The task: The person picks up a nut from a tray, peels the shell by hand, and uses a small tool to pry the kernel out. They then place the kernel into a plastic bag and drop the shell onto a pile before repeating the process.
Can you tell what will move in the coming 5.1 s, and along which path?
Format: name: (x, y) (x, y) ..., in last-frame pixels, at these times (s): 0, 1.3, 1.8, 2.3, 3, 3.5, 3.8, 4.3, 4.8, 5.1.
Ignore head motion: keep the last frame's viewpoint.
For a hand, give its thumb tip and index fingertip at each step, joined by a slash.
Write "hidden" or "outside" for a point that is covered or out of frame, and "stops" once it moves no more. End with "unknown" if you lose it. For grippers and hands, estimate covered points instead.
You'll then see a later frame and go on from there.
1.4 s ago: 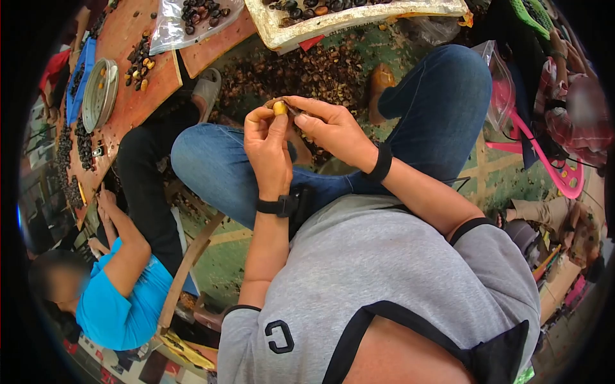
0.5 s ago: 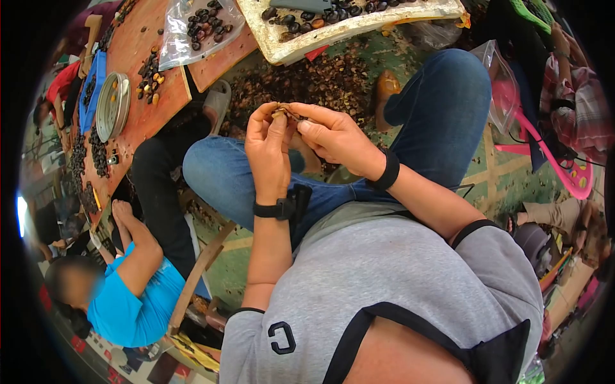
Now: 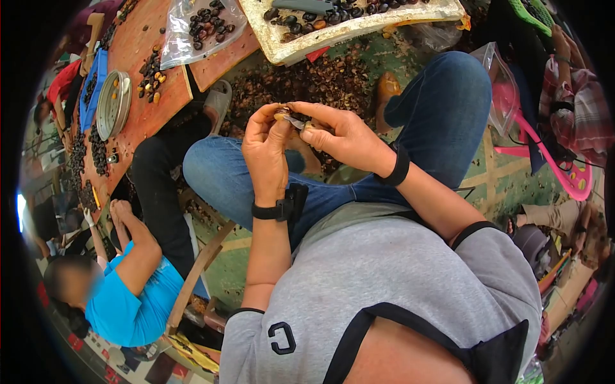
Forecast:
small knife with wooden handle: (302, 126) (310, 122) (310, 122) (316, 119) (316, 116) (331, 99) (335, 100) (311, 130) (295, 158) (310, 137)
partly shelled nut with yellow kernel: (283, 113) (291, 121) (294, 121) (298, 113) (299, 110) (300, 112) (284, 133) (214, 166) (269, 152) (278, 151)
left hand: (282, 120)/(275, 106) (283, 123)/(284, 110) (291, 126)/(287, 113) (302, 114)/(296, 101) (298, 114)/(297, 96) (294, 116)/(296, 97) (286, 133)/(283, 117) (222, 171)/(190, 141) (273, 162)/(239, 110) (284, 159)/(250, 105)
right hand: (305, 133)/(295, 106) (315, 126)/(299, 107) (320, 129)/(301, 113) (322, 127)/(312, 104) (323, 119)/(309, 103) (341, 104)/(327, 86) (341, 103)/(330, 89) (313, 134)/(301, 119) (303, 165)/(272, 138) (320, 147)/(298, 126)

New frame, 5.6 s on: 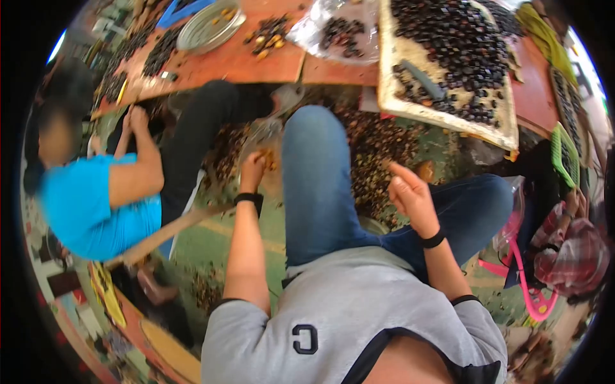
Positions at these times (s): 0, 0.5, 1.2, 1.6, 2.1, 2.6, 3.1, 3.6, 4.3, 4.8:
small knife with wooden handle: (392, 173) (387, 163) (408, 170) (408, 163) (404, 162) (406, 163) (412, 162) (411, 174) (407, 165) (405, 171)
dark nut with yellow kernel: hidden hidden (344, 45) (383, 112) (393, 144) (393, 151) (391, 148) (395, 159) (390, 150) (398, 151)
left hand: (263, 156)/(264, 157) (312, 20)/(315, 16) (343, 47)/(343, 38) (380, 118)/(381, 102) (390, 149)/(395, 133) (392, 155)/(396, 140) (387, 156)/(392, 137) (393, 161)/(400, 151) (388, 156)/(387, 140) (394, 157)/(395, 143)
right hand: (397, 178)/(389, 164) (392, 174)/(390, 156) (401, 174)/(402, 158) (408, 169)/(405, 158) (403, 169)/(404, 147) (404, 166)/(404, 148) (413, 171)/(417, 144) (411, 182)/(413, 157) (410, 173)/(408, 153) (411, 178)/(408, 158)

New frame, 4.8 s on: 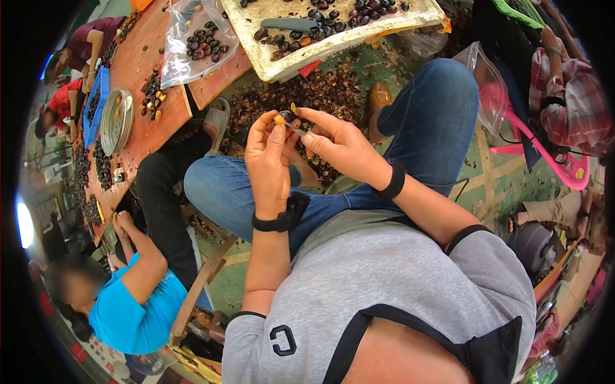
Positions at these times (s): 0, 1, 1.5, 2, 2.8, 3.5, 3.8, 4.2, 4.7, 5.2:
small knife with wooden handle: (301, 132) (305, 130) (305, 128) (301, 120) (300, 128) (324, 89) (297, 129) (299, 122) stops
right hand: (307, 137)/(300, 115) (306, 138)/(299, 111) (306, 134)/(298, 112) (305, 125)/(295, 103) (306, 135)/(296, 112) (329, 97)/(323, 81) (300, 137)/(294, 110) (302, 129)/(295, 109) stops

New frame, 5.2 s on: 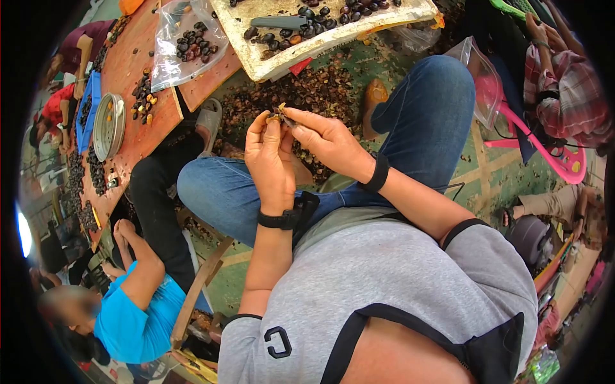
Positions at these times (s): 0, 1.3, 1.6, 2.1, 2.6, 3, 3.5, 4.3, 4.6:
small knife with wooden handle: (290, 123) (302, 132) (304, 130) (303, 122) (303, 123) (334, 126) (299, 128) (323, 118) (322, 142)
dark nut with yellow kernel: (275, 117) (283, 122) (285, 123) (291, 122) (288, 117) (276, 117) (279, 116) (212, 151) (189, 202)
left hand: (271, 123)/(269, 113) (281, 127)/(277, 113) (284, 129)/(281, 114) (290, 127)/(287, 112) (291, 121)/(284, 106) (275, 122)/(272, 108) (273, 123)/(270, 112) (203, 163)/(201, 149) (190, 204)/(187, 200)
right hand: (296, 132)/(287, 108) (307, 133)/(296, 107) (305, 141)/(293, 115) (309, 131)/(292, 124) (311, 127)/(294, 115) (327, 107)/(302, 99) (302, 136)/(292, 107) (321, 112)/(312, 97) (305, 126)/(301, 114)

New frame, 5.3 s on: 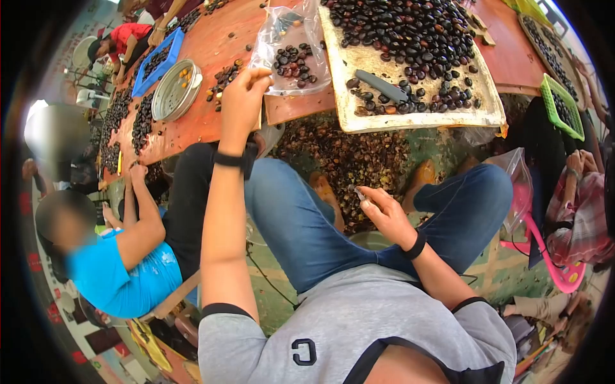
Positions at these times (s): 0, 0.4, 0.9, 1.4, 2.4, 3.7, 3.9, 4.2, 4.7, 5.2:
small knife with wooden handle: (361, 196) (380, 202) (391, 186) (367, 187) (384, 189) (386, 197) (383, 197) (374, 201) (374, 197) (377, 196)
reddish-brown nut: hidden (292, 68) (316, 111) (356, 170) (368, 186) (367, 191) (362, 184) stops
left hand: (264, 82)/(267, 72) (293, 74)/(293, 65) (306, 114)/(310, 102) (350, 176)/(355, 162) (358, 187)/(365, 174) (361, 192)/(368, 177) (358, 189)/(363, 173) stops
right hand: (363, 206)/(362, 190) (374, 209)/(368, 195) (375, 189)/(380, 192) (370, 198)/(372, 166) (378, 195)/(374, 173) (380, 210)/(376, 187) (378, 206)/(375, 181) (373, 210)/(369, 182) (372, 208)/(372, 184) (373, 208)/(373, 186)

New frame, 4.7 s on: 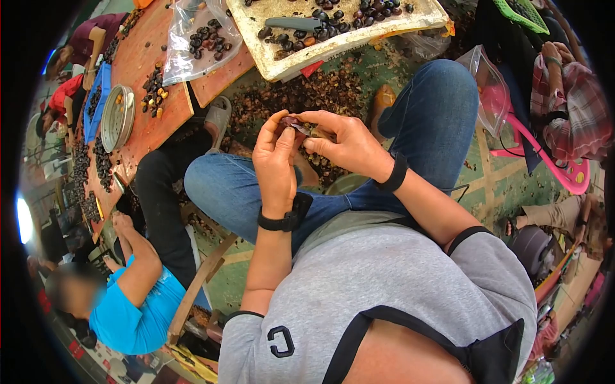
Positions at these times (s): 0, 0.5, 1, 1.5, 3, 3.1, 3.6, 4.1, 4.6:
small knife with wooden handle: (309, 131) (312, 128) (312, 130) (314, 129) (301, 129) (304, 129) (294, 119) (316, 86) (278, 127)
reddish-brown nut: (289, 122) (293, 123) (292, 123) (295, 123) (285, 121) (287, 121) (276, 114) (268, 120) (262, 117)
left hand: (288, 128)/(285, 112) (291, 129)/(289, 113) (288, 128)/(287, 113) (289, 127)/(290, 112) (286, 126)/(279, 116) (289, 125)/(283, 114) (280, 116)/(276, 108) (263, 124)/(263, 111) (263, 124)/(258, 110)
right hand: (311, 143)/(303, 118) (312, 142)/(305, 120) (309, 142)/(304, 118) (309, 140)/(305, 116) (301, 136)/(296, 116) (304, 138)/(297, 117) (297, 127)/(291, 108) (313, 91)/(314, 77) (278, 138)/(279, 105)

